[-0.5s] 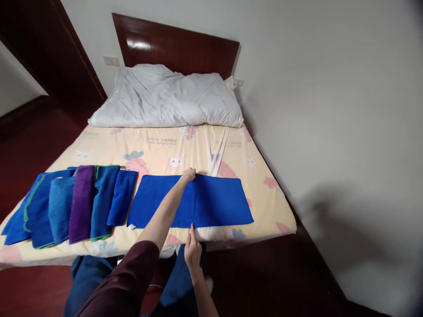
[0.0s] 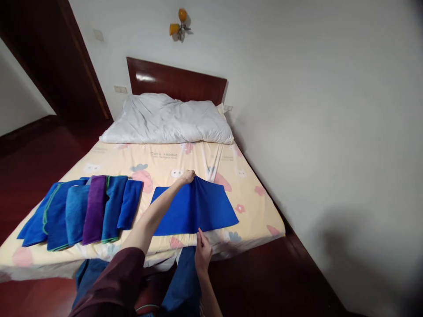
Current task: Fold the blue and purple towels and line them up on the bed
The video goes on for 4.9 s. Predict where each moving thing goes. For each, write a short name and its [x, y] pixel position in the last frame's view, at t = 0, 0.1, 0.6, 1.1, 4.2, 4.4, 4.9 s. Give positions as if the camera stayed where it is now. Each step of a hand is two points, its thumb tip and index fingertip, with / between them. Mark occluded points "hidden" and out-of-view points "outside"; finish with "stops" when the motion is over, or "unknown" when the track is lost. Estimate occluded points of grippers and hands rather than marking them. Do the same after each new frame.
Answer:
blue towel: [196, 207] [194, 208] [206, 184] [207, 183] [172, 218] stops
left hand: [195, 175]/[195, 178] [193, 172]/[194, 175] [184, 145]/[182, 150] [178, 139]/[175, 145] [133, 243]/[133, 244] [150, 250]/[149, 247] [191, 246]/[195, 240]
right hand: [200, 234]/[199, 230] [206, 232]/[204, 227] [253, 187]/[258, 180] [264, 175]/[268, 171] [194, 233]/[197, 230] [193, 213]/[196, 212] [195, 195]/[195, 197]

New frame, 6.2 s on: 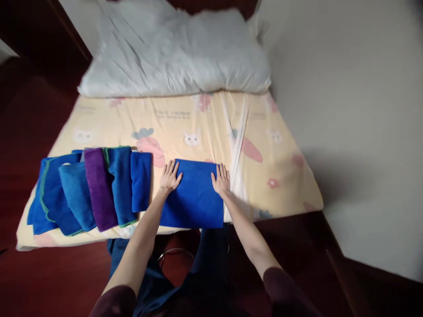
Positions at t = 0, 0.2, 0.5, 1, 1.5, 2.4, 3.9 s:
blue towel: [194, 194] [196, 190] [196, 190] [196, 190] [195, 175] [195, 184] [193, 193]
left hand: [182, 173]/[179, 161] [185, 171]/[180, 160] [189, 170]/[184, 159] [185, 160]/[181, 157] [179, 146]/[174, 143] [164, 223]/[167, 209] [162, 221]/[165, 216]
right hand: [213, 173]/[217, 164] [213, 171]/[218, 162] [214, 173]/[218, 163] [217, 163]/[218, 162] [212, 148]/[213, 144] [218, 219]/[218, 205] [225, 215]/[219, 211]

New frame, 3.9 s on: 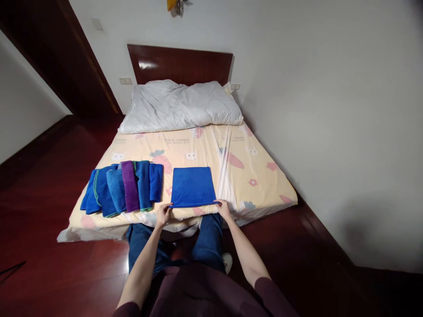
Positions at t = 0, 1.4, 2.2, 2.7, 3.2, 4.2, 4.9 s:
blue towel: [193, 187] [192, 185] [191, 188] [191, 197] [192, 196] [191, 193] [191, 192]
left hand: [171, 206]/[173, 205] [179, 216]/[182, 206] [171, 210]/[177, 203] [169, 221]/[174, 211] [169, 215]/[172, 211] [168, 206]/[169, 210] [177, 214]/[178, 206]

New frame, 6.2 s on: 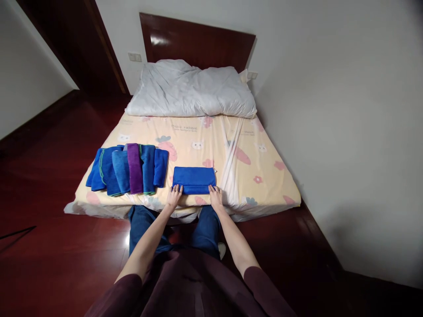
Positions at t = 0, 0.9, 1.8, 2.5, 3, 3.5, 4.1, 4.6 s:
blue towel: [194, 180] [194, 189] [193, 188] [193, 187] [194, 187] [194, 187] [194, 192] [194, 193]
left hand: [178, 193]/[182, 187] [170, 205]/[177, 196] [171, 192]/[171, 194] [171, 191]/[170, 192] [187, 203]/[190, 192] [178, 197]/[178, 186] [171, 200]/[177, 192] [170, 199]/[171, 194]
right hand: [213, 193]/[208, 186] [217, 202]/[211, 195] [214, 191]/[214, 193] [215, 189]/[214, 190] [202, 200]/[200, 190] [213, 197]/[212, 187] [214, 201]/[212, 192] [217, 198]/[215, 195]

